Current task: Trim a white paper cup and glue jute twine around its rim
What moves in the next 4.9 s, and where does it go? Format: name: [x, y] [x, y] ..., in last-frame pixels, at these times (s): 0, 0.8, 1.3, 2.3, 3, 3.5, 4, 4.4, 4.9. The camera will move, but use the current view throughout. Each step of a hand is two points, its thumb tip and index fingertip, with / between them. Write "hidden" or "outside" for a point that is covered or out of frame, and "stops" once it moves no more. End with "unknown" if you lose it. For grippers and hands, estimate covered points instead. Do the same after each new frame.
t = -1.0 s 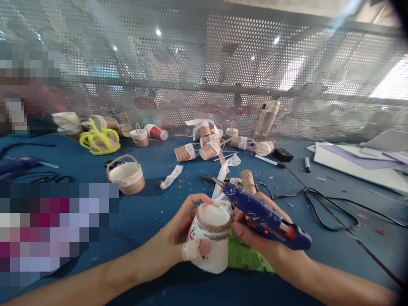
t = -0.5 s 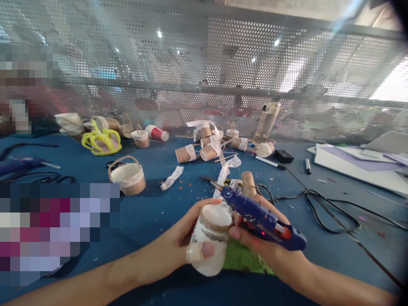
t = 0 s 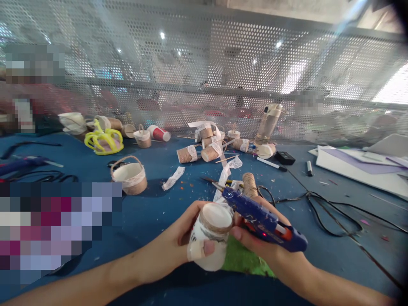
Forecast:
white paper cup with twine rim: [212, 236] [203, 229] [197, 226] [195, 216] [195, 217] [195, 218] [194, 222] [194, 223] [194, 229]
blue hot glue gun: [260, 218] [268, 234] [274, 259] [269, 247] [270, 246] [269, 245] [272, 246] [271, 236] [271, 226]
left hand: [216, 246]/[222, 215] [202, 237]/[213, 208] [195, 227]/[207, 207] [201, 222]/[200, 197] [201, 220]/[201, 197] [202, 223]/[203, 201] [195, 224]/[204, 204] [192, 227]/[206, 206] [193, 232]/[209, 213]
right hand: [232, 231]/[240, 223] [241, 238]/[254, 239] [256, 257]/[266, 251] [246, 236]/[264, 241] [244, 231]/[266, 242] [249, 241]/[271, 245] [252, 242]/[272, 242] [253, 235]/[269, 238] [251, 228]/[267, 234]

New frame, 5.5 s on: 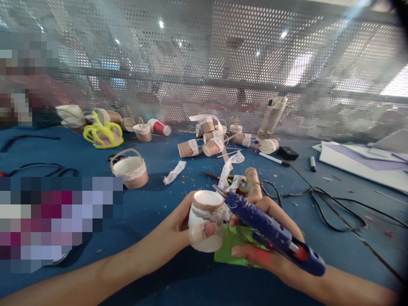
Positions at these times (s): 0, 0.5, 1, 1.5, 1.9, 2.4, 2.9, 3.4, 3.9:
white paper cup with twine rim: [207, 221] [212, 224] [213, 227] [215, 229] [216, 232] stops
blue hot glue gun: [269, 229] [264, 227] [272, 215] [272, 215] [269, 215] [267, 214] [265, 213] [260, 211] [261, 213]
left hand: [218, 223]/[218, 204] [224, 230]/[224, 205] [224, 236]/[224, 208] [224, 240]/[227, 209] [224, 242]/[227, 213] [222, 243]/[227, 211] [219, 249]/[230, 217] [221, 238]/[225, 210] [225, 244]/[230, 212]
right hand: [235, 255]/[249, 227] [236, 232]/[243, 220] [239, 220]/[246, 216] [238, 221]/[247, 216] [238, 223]/[248, 219] [239, 222]/[246, 217] [238, 223]/[245, 220] [237, 222]/[242, 216] [236, 226]/[244, 219]

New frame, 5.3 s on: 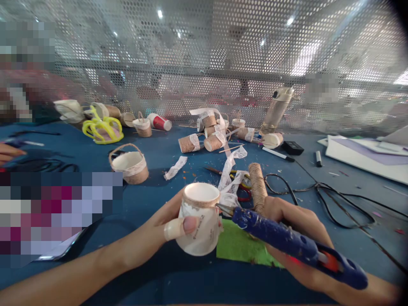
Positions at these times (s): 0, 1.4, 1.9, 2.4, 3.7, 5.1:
white paper cup with twine rim: [199, 218] [198, 215] [197, 215] [196, 220] [213, 226] [215, 233]
blue hot glue gun: [290, 244] [288, 251] [286, 235] [288, 242] [279, 215] [268, 211]
left hand: [197, 218]/[213, 198] [202, 225]/[209, 198] [199, 218]/[214, 200] [195, 223]/[213, 204] [224, 233]/[226, 205] [222, 247]/[231, 215]
right hand: [262, 240]/[281, 241] [260, 231]/[280, 241] [261, 232]/[281, 237] [263, 240]/[282, 244] [243, 224]/[254, 216] [239, 226]/[244, 215]

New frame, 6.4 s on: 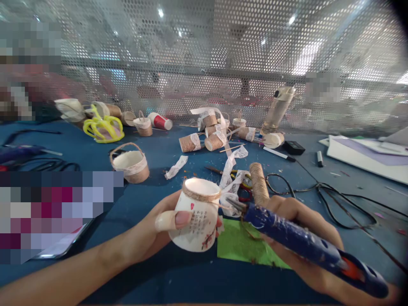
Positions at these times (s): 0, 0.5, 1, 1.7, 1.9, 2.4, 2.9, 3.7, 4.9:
white paper cup with twine rim: [197, 214] [199, 216] [199, 214] [197, 214] [199, 211] [199, 214] [198, 215] [198, 217] [210, 220]
blue hot glue gun: [303, 244] [296, 246] [289, 244] [287, 241] [288, 240] [289, 249] [289, 249] [290, 248] [281, 222]
left hand: [194, 216]/[217, 205] [198, 219]/[215, 198] [198, 220]/[211, 195] [200, 220]/[212, 198] [199, 218]/[211, 196] [203, 224]/[213, 201] [204, 226]/[215, 202] [202, 229]/[215, 206] [221, 229]/[223, 204]
right hand: [267, 242]/[282, 241] [262, 238]/[284, 243] [262, 236]/[282, 239] [259, 238]/[278, 238] [260, 234]/[279, 238] [260, 246]/[281, 242] [265, 243]/[281, 243] [262, 242]/[280, 245] [245, 231]/[254, 220]

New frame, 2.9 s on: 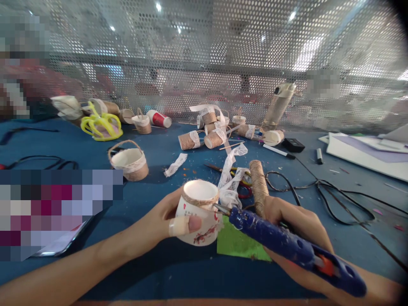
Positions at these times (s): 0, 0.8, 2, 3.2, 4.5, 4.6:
white paper cup with twine rim: [198, 212] [197, 214] [210, 217] [214, 226] [213, 238] [217, 231]
blue hot glue gun: [288, 246] [290, 244] [280, 218] [279, 208] [275, 215] [277, 216]
left hand: [203, 223]/[214, 199] [202, 226]/[215, 203] [221, 225]/[223, 201] [225, 238]/[229, 207] [224, 243]/[232, 214] [230, 250]/[231, 210]
right hand: [265, 240]/[281, 239] [261, 239]/[280, 241] [244, 228]/[254, 216] [242, 218]/[253, 213] [241, 230]/[245, 214] [243, 228]/[250, 216]

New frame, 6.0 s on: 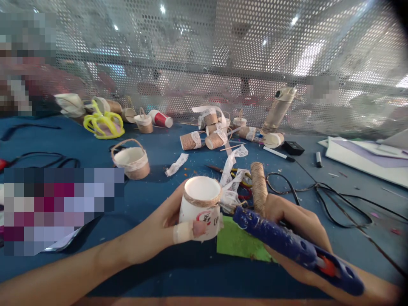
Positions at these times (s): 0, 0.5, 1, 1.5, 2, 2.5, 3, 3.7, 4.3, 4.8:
white paper cup with twine rim: [200, 208] [199, 206] [200, 206] [199, 209] [199, 211] [198, 209] [199, 213] [207, 214] [208, 215] [209, 220]
blue hot glue gun: [290, 246] [286, 247] [283, 249] [283, 236] [284, 245] [281, 233] [282, 232] [277, 216] [281, 210] [281, 206]
left hand: [208, 224]/[212, 193] [209, 218]/[211, 191] [213, 220]/[210, 195] [209, 223]/[213, 194] [208, 217]/[213, 196] [201, 216]/[214, 197] [201, 218]/[220, 203] [213, 217]/[219, 198] [216, 220]/[221, 198] [219, 227]/[226, 201]

